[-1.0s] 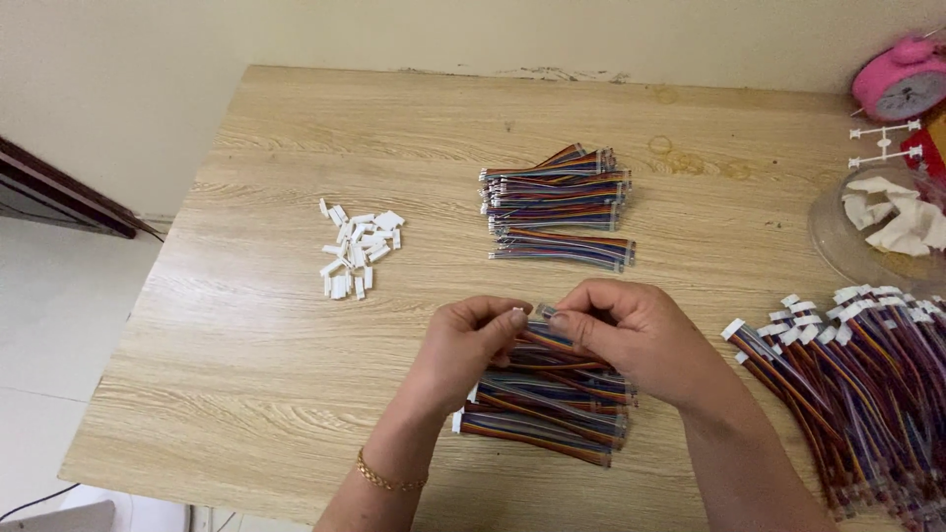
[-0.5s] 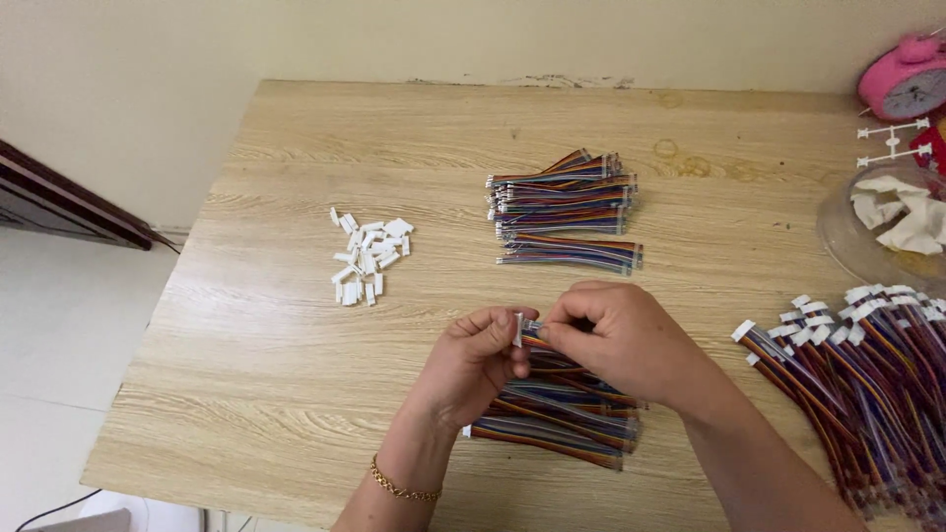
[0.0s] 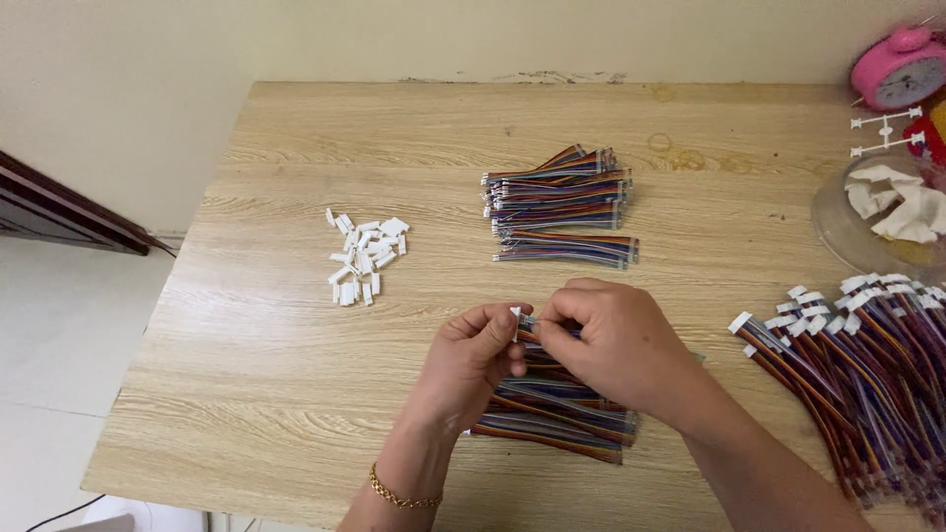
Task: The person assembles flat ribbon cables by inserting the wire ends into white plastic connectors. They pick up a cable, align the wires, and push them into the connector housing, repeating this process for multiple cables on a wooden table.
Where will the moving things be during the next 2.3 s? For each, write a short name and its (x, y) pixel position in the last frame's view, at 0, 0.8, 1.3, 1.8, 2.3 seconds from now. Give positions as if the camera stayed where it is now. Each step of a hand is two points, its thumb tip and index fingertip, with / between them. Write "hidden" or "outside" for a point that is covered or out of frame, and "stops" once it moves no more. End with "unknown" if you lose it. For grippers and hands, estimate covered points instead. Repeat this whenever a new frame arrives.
left hand: (508, 312)/(529, 315) (500, 304)/(511, 330) (507, 312)/(518, 329) (509, 314)/(527, 326) (512, 317)/(527, 331)

